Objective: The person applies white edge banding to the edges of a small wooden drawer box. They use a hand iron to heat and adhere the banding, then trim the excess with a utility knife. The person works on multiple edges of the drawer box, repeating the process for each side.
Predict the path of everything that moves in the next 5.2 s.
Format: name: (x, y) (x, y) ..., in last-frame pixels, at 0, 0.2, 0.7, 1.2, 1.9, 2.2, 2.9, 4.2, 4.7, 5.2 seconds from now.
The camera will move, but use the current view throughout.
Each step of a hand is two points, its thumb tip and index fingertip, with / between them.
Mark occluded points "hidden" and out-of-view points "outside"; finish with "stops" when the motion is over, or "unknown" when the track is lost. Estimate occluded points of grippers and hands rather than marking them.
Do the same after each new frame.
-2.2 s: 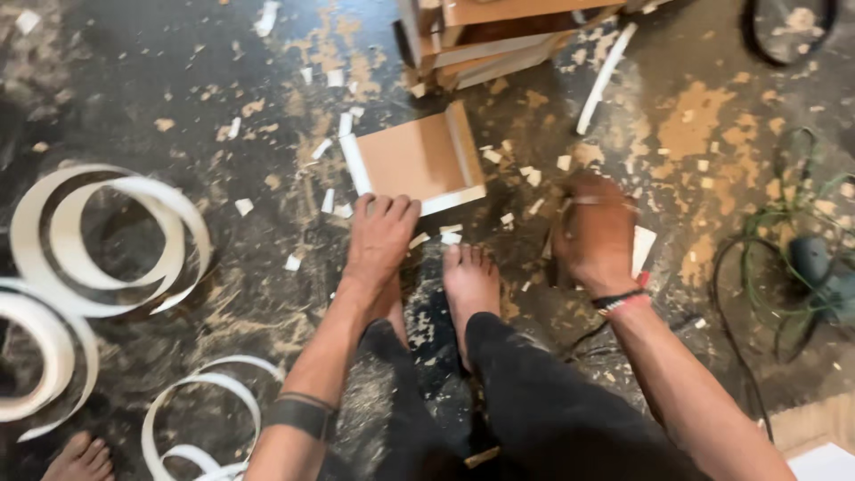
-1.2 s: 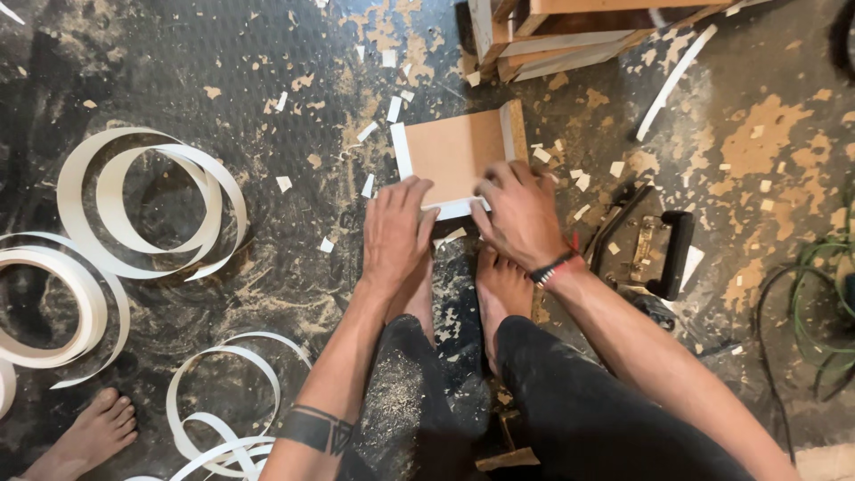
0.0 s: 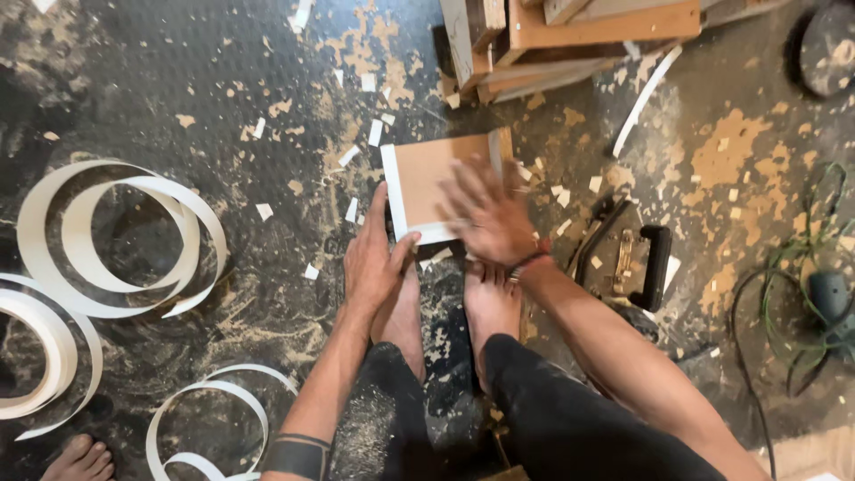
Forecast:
small wooden drawer box with white edges: (448, 184) (456, 192) (471, 209) (471, 212) (415, 162) stops
white edge banding roll with loose end: (21, 351) (21, 351) (21, 351) (21, 351) (21, 351) (21, 351) (143, 340) (309, 256) (240, 351) (229, 359)
left hand: (418, 234)/(379, 183) (422, 244)/(384, 193) (420, 241)/(394, 213) (422, 248)/(399, 221) (242, 303)/(238, 286) (15, 366)/outside (98, 410)/(87, 404) (221, 413)/(288, 323) (129, 391)/(190, 361) (150, 404)/(148, 395)
right hand: (434, 211)/(417, 167) (463, 203)/(464, 150) (514, 211)/(559, 178) (497, 276)/(522, 204) (438, 275)/(434, 259) (430, 264)/(431, 252) (317, 361)/(309, 321) (301, 449)/(274, 360) (330, 451)/(342, 346) outside/(281, 442)

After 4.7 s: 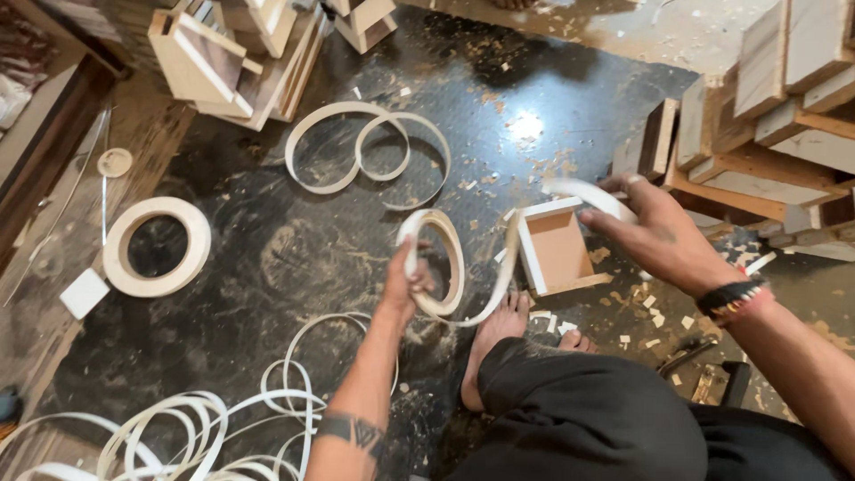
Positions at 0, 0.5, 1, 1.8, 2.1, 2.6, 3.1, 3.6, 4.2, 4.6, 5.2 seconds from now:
small wooden drawer box with white edges: (558, 247) (558, 247) (558, 247) (566, 236) (591, 234) stops
black-handled hand iron: (708, 377) (708, 377) (708, 377) (708, 377) (708, 377) (708, 377) (708, 377) (708, 377) (708, 377) (708, 377) (660, 316)
white edge banding roll with loose end: (433, 263) (414, 272) (424, 273) (433, 252) (437, 251) (430, 255) (430, 256) (430, 256) (425, 257) stops
left hand: (406, 229)/(430, 238) (371, 265)/(365, 264) (418, 216)/(388, 164) (524, 284)/(524, 269) (551, 279)/(552, 264) (530, 273)/(532, 260) (530, 276)/(530, 263) (552, 283)/(572, 262) (563, 278)/(577, 269) stops
right hand: (584, 216)/(594, 192) (585, 230)/(577, 195) (570, 270)/(556, 232) (591, 276)/(592, 256) (603, 280)/(615, 253) (624, 283)/(628, 270) (619, 288)/(629, 270) (617, 289)/(618, 277) (626, 289)/(634, 270) (766, 358)/(785, 358) (680, 287)/(683, 293)

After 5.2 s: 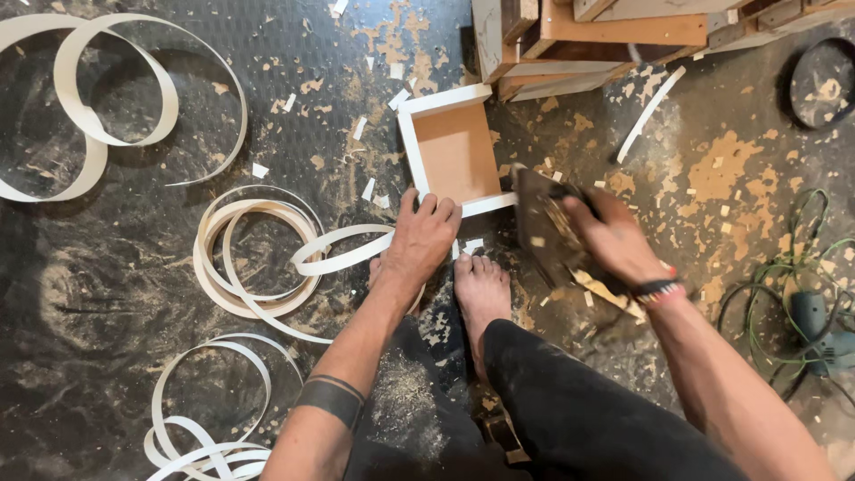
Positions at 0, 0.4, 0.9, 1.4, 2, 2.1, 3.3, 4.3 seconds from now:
black-handled hand iron: (558, 230) (510, 197) (460, 208) (516, 197) (465, 214) (463, 214) (455, 218) (455, 218)
left hand: (444, 228)/(452, 208) (446, 226)/(455, 206) (416, 226)/(406, 215) (424, 224)/(416, 212) (421, 221)/(417, 219) (422, 220)/(418, 218) (419, 218)/(419, 194) (388, 271)/(383, 249)
right hand: (573, 201)/(577, 197) (513, 169)/(529, 171) (458, 178)/(476, 179) (518, 165)/(544, 171) (464, 192)/(476, 186) (461, 192)/(472, 186) (446, 193)/(462, 183) (445, 197)/(460, 184)

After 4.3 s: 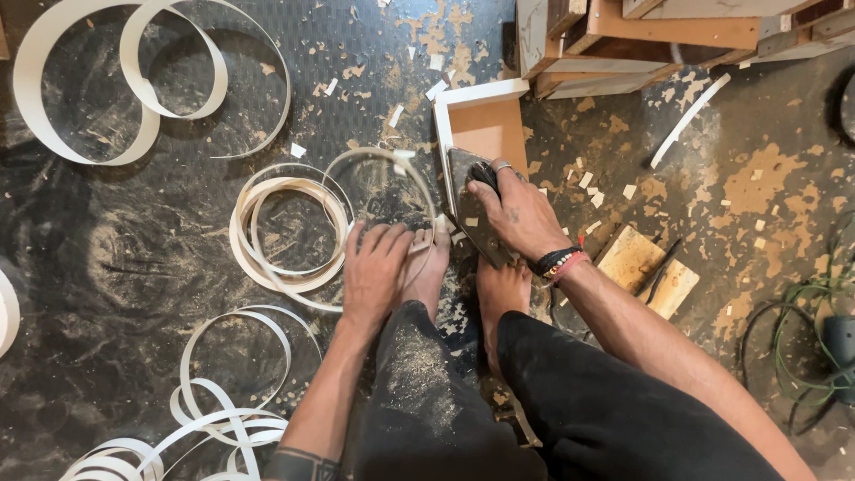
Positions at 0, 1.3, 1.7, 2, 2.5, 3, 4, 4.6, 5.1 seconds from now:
small wooden drawer box with white edges: (484, 134) (482, 142) (486, 149) (488, 150) (497, 152) (494, 152) (484, 133) (484, 124) (484, 122)
black-handled hand iron: (482, 206) (508, 199) (611, 245) (669, 387) (638, 275) (649, 270) stops
left hand: (412, 254)/(409, 232) (448, 227)/(448, 205) (469, 222)/(471, 196) (471, 222)/(471, 206) (472, 224)/(475, 205) (470, 226)/(472, 205) (462, 200)/(428, 168) (471, 227)/(474, 185) (467, 237)/(468, 195)
right hand: (475, 185)/(489, 173) (510, 175)/(526, 171) (622, 223)/(635, 216) (672, 360)/(681, 361) (684, 252)/(685, 260) (664, 335)/(704, 319) (514, 167)/(518, 135) (480, 163)/(489, 139) (470, 169)/(473, 148)

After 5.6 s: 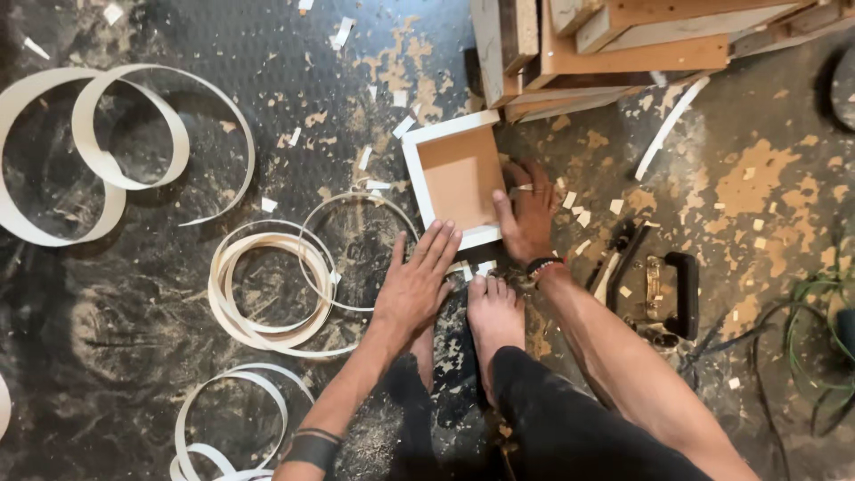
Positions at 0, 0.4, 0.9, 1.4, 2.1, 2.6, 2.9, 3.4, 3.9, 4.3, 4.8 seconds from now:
small wooden drawer box with white edges: (457, 180) (462, 184) (462, 184) (462, 186) (469, 210) (470, 203) (474, 204) (475, 201) (473, 204) (470, 211) (469, 229)
left hand: (452, 284)/(455, 232) (454, 292)/(455, 237) (456, 291)/(456, 236) (436, 268)/(435, 221) (425, 255)/(403, 210) (432, 253)/(421, 195) (422, 234)/(438, 194) (443, 244)/(480, 195) (462, 241)/(501, 203) (456, 269)/(441, 200) (393, 285)/(389, 280)
right hand: (491, 185)/(505, 153) (547, 205)/(540, 205) (522, 232)/(532, 229) (534, 237)/(545, 218) (530, 226)/(523, 219) (533, 211)/(523, 208) (532, 206)/(520, 207) (529, 198)/(518, 196) (525, 209)/(516, 211) (529, 219)/(527, 210) (534, 275)/(533, 258)

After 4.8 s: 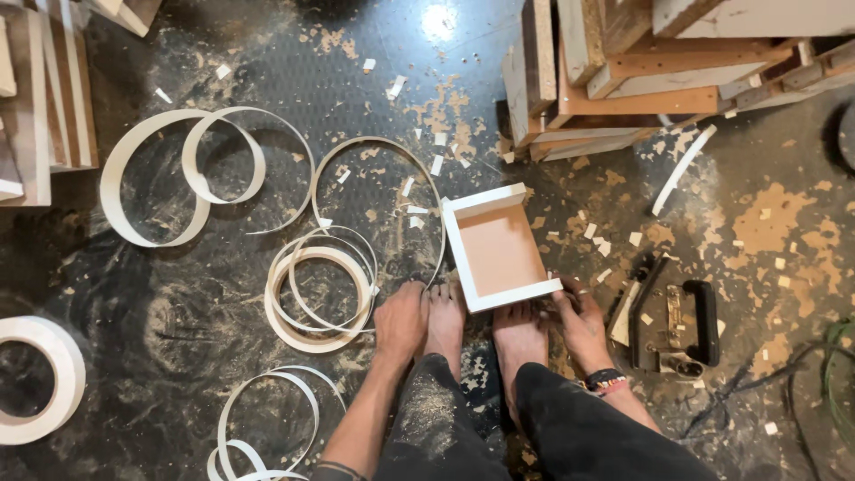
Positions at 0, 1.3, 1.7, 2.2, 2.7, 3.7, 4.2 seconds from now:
small wooden drawer box with white edges: (497, 247) (394, 128) (394, 128) (394, 128) (394, 128) (394, 128) hidden
small wooden drawer box with bare edges: hidden outside outside (517, 228) (508, 228) (508, 228) (485, 203)
left hand: (426, 293)/(423, 289) (474, 302)/(471, 293) (469, 296)/(467, 282) (396, 315)/(393, 302) (452, 336)/(454, 320) (454, 299)/(467, 270) (462, 273)/(465, 255)
right hand: (557, 291)/(556, 277) outside (850, 203)/outside (531, 292)/(535, 268) (508, 310)/(499, 293) (537, 288)/(536, 281) (523, 261)/(525, 250)

